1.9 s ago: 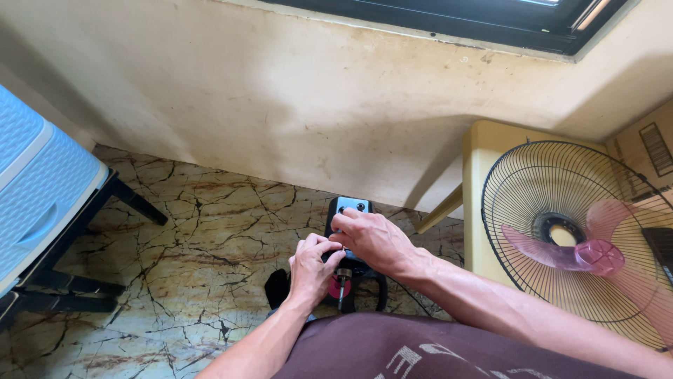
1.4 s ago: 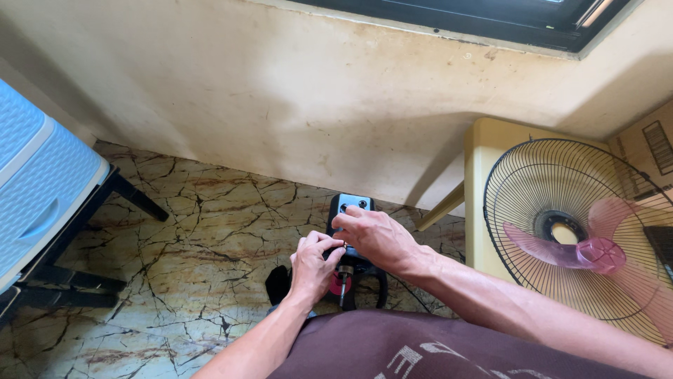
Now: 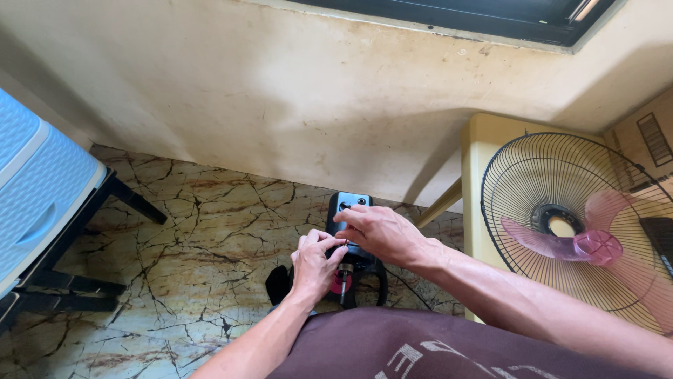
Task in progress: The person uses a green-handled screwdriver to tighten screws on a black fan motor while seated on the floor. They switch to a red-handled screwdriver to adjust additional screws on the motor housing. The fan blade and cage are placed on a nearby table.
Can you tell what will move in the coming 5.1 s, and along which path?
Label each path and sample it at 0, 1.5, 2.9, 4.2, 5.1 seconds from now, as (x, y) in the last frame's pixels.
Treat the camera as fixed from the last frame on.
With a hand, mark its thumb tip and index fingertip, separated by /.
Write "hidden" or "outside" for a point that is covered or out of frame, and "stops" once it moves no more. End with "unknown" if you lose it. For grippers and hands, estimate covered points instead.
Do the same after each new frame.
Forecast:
right hand: (341, 236)/(340, 222) (333, 236)/(352, 229) (333, 241)/(355, 233) (330, 240)/(351, 230) (333, 242)/(340, 229)

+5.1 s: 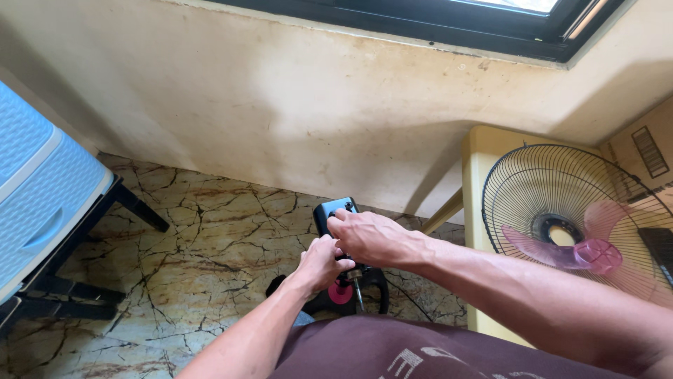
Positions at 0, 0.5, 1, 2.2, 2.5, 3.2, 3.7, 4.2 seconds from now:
right hand: (335, 246)/(343, 234) (336, 242)/(344, 231) (345, 238)/(355, 231) (346, 246)/(356, 232) (341, 253)/(358, 241) (345, 247)/(348, 228) (337, 244)/(345, 232) (342, 245)/(349, 234)

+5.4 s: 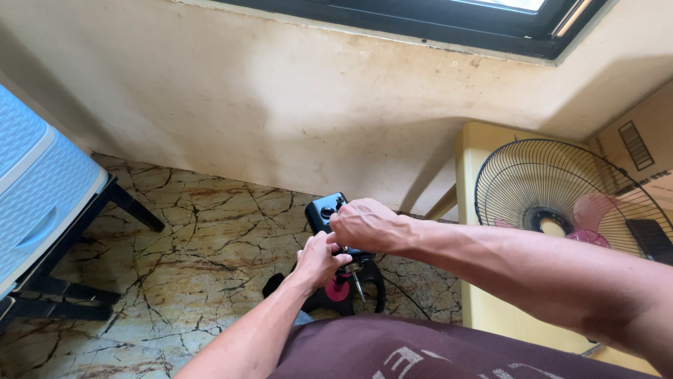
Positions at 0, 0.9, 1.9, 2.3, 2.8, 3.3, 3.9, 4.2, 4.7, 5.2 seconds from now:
black fan motor head on stand: (332, 224) (332, 223) (327, 220) (329, 218) (329, 215) (334, 225) (332, 230) (332, 234) (340, 231) (339, 237)
red-handled screwdriver: (343, 248) (336, 248) (325, 242) (321, 239) (322, 236) (370, 220) (365, 256) (366, 264) stops
left hand: (351, 260)/(348, 240) (350, 261)/(344, 249) (328, 262)/(325, 252) (327, 263)/(329, 252) (328, 257)/(330, 246) (326, 232)/(318, 222) (335, 236)/(316, 225) (332, 245)/(308, 208) (348, 227)/(324, 216) (349, 238)/(317, 221)
right hand: (337, 238)/(353, 231) (334, 232)/(342, 222) (319, 234)/(332, 229) (322, 232)/(334, 238) (319, 226)/(333, 231) (369, 222)/(370, 221) (363, 260)/(365, 260) (362, 266)/(365, 266) (360, 267)/(362, 268) (366, 269)/(367, 267)

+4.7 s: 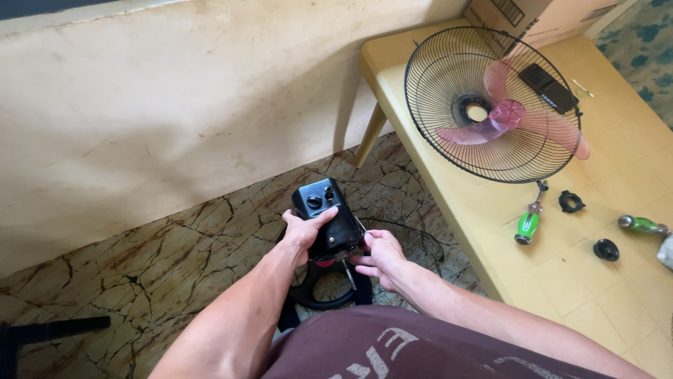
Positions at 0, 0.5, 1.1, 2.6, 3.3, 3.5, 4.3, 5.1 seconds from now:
red-handled screwdriver: (366, 233) (370, 230) (373, 232) (359, 221) (358, 228) (360, 228) (362, 233) (346, 255)
left hand: (336, 208)/(301, 210) (343, 218)/(297, 219) (338, 223)/(296, 219) (332, 219)/(308, 224) stops
right hand: (366, 235)/(366, 233) (371, 233)/(370, 231) (375, 235)/(373, 233) (363, 232)/(360, 226) (365, 236)/(362, 229) (365, 235)/(363, 230) (369, 242)/(366, 229) (348, 261)/(352, 252)

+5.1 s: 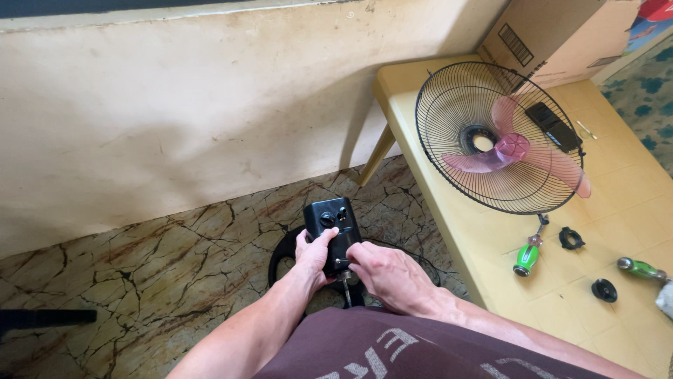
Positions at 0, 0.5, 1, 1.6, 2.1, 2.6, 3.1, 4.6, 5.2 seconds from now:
right hand: (352, 268)/(356, 260) (328, 262)/(341, 251) (323, 263)/(341, 252) (345, 257)/(345, 250) (343, 260)/(341, 248) (343, 261)/(341, 247) (343, 259)/(341, 246) (357, 259)/(353, 253) (356, 258)/(358, 252)

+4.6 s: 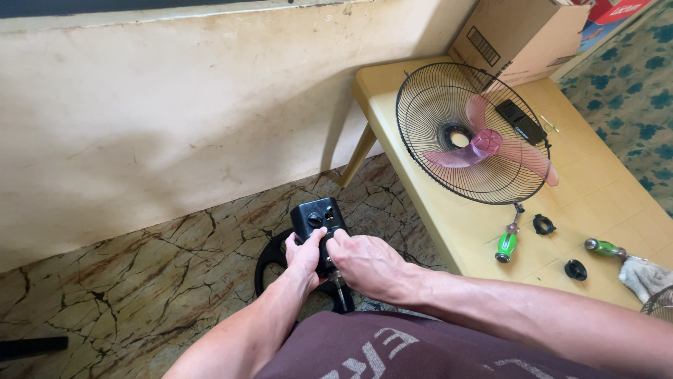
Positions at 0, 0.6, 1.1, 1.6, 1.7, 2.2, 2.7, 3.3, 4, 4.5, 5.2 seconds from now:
black fan motor head on stand: (321, 230) (323, 230) (323, 232) (325, 233) (327, 235) (334, 242) (328, 242) (332, 248) (336, 251) stops
red-handled screwdriver: hidden hidden (342, 260) (349, 261) (353, 264) (365, 245) (360, 243) (365, 244) (369, 248) (370, 246) (380, 258)
left hand: (324, 228)/(303, 230) (327, 230)/(303, 231) (327, 230)/(301, 232) (328, 232)/(302, 233) (329, 233)/(302, 235) (334, 240)/(301, 239) (333, 234)/(302, 242) (341, 246)/(302, 249) (348, 251)/(310, 251) (349, 252)/(311, 248) (349, 251)/(314, 247)
right hand: (348, 258)/(345, 253) (347, 257)/(349, 252) (345, 267)/(349, 254) (355, 263)/(361, 259) (359, 265)/(363, 261) (365, 249)/(363, 250) (358, 252)/(358, 246) (366, 251)/(362, 249) (371, 254)/(368, 252) (372, 251)/(368, 249) (387, 265)/(383, 258)

